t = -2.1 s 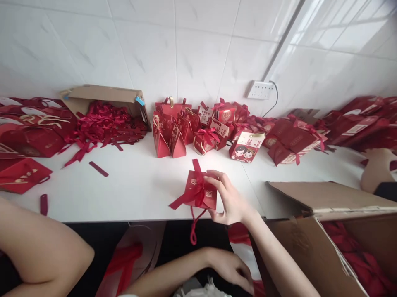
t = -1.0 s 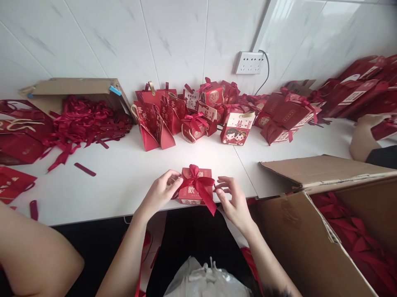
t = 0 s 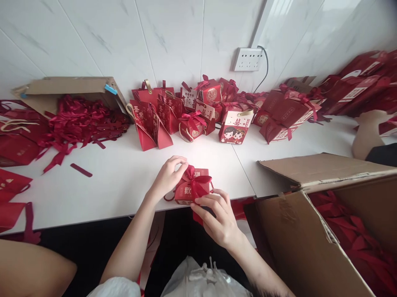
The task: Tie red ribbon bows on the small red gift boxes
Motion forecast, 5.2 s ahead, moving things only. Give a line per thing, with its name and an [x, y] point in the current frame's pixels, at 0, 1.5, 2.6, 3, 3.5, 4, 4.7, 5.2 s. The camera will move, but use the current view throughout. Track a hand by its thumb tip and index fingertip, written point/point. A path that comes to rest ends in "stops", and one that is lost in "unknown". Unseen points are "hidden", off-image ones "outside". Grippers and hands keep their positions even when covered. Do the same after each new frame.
small red gift box with ribbon bow: [193, 186] [189, 190] [193, 187] [194, 188] [193, 188] [195, 189] [197, 188] [201, 189]
left hand: [186, 163]/[189, 167] [181, 174]/[184, 175] [186, 175]/[185, 174] [185, 175]/[184, 176] [184, 178]/[175, 191] [186, 177]/[179, 188] [183, 178]/[184, 176] [197, 182]/[197, 183]
right hand: [201, 209]/[191, 206] [190, 179]/[186, 177] [191, 173]/[194, 183] [189, 177]/[192, 184] [190, 176]/[190, 184] [194, 176]/[194, 183] [195, 208]/[187, 209] [194, 220]/[184, 217]

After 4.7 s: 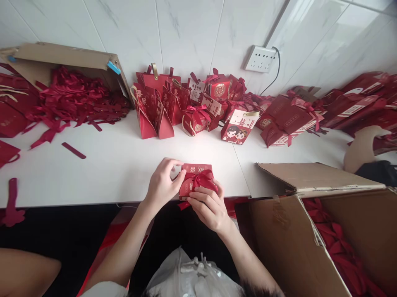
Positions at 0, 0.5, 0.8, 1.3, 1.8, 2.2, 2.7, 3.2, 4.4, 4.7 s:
left hand: [184, 170]/[184, 168] [198, 176]/[197, 177] [198, 175]/[197, 178] [198, 175]/[197, 179] [198, 175]/[197, 179] [189, 171]/[185, 165] [186, 172]/[177, 183] [183, 173]/[176, 184] [198, 178]/[199, 177] [185, 168]/[183, 166]
right hand: [193, 201]/[186, 201] [192, 212]/[182, 208] [218, 197]/[213, 195] [210, 201]/[214, 223] [220, 190]/[220, 190] [209, 171]/[209, 179] [211, 171]/[219, 186] [214, 173]/[220, 185] [193, 202]/[186, 202] [206, 201]/[200, 198]

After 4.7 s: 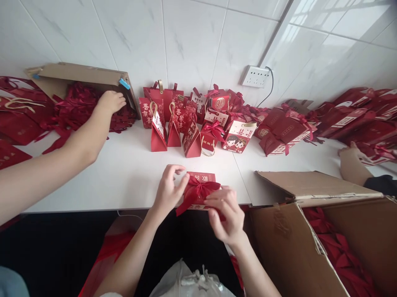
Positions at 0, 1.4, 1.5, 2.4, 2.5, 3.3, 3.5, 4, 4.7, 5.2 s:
left hand: [188, 175]/[186, 173] [191, 182]/[188, 186] [191, 181]/[188, 185] [188, 187]/[192, 179] [189, 183]/[191, 178] [188, 181]/[179, 192] [187, 183]/[179, 192] [189, 184]/[181, 195] [192, 185]/[190, 189] [194, 183]/[192, 188]
right hand: [208, 206]/[202, 203] [200, 182]/[202, 186] [202, 180]/[203, 185] [200, 189]/[201, 185] [210, 187]/[211, 182] [212, 181]/[221, 194] [215, 176]/[222, 190] [216, 183]/[220, 188] [198, 188]/[195, 189] [199, 188]/[198, 193]

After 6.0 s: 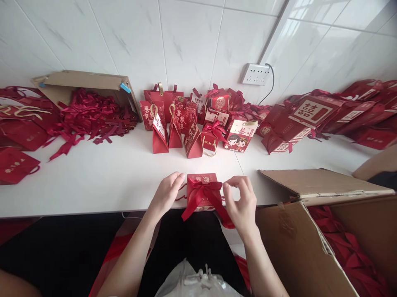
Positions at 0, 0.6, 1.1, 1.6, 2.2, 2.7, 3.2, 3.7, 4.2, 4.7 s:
left hand: [186, 175]/[179, 187] [188, 183]/[182, 193] [190, 181]/[186, 186] [203, 186]/[204, 186] [202, 185]/[203, 188] [202, 186]/[202, 188] [201, 181]/[198, 177] [193, 186]/[186, 193] stops
right hand: [224, 184]/[225, 189] [218, 179]/[223, 193] [212, 199]/[219, 193] [203, 209]/[195, 207] [209, 220]/[206, 210] [219, 203]/[228, 216] [228, 190]/[228, 195] [213, 182]/[219, 191] [215, 180]/[222, 192] [220, 181]/[225, 192]

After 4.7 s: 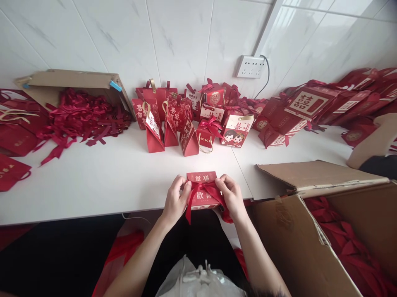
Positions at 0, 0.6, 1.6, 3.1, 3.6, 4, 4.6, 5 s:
small red gift box with ribbon bow: [203, 190] [202, 189] [204, 189] [203, 190] [205, 189] [225, 186] [379, 253] outside
left hand: [189, 181]/[183, 192] [192, 180]/[186, 190] [191, 180]/[184, 190] [193, 175]/[186, 186] [194, 178]/[190, 185] [225, 204]/[225, 206] [367, 277]/[363, 277] [361, 260]/[359, 265]
right hand: [216, 178]/[222, 189] [206, 187]/[203, 181] [213, 223]/[203, 224] [217, 176]/[222, 188] [220, 207]/[218, 170] [219, 206]/[246, 169] [330, 264]/outside unknown

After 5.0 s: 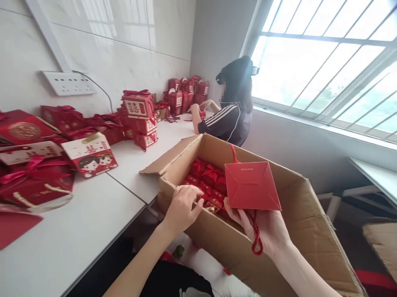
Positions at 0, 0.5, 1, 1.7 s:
small red gift box with ribbon bow: [251, 186] [268, 193] [269, 188] [256, 199]
left hand: [198, 198]/[200, 200] [196, 201]/[197, 208] stops
right hand: [262, 185]/[241, 186] [278, 191]/[259, 189] [268, 196]/[279, 178] [260, 206]/[262, 199]

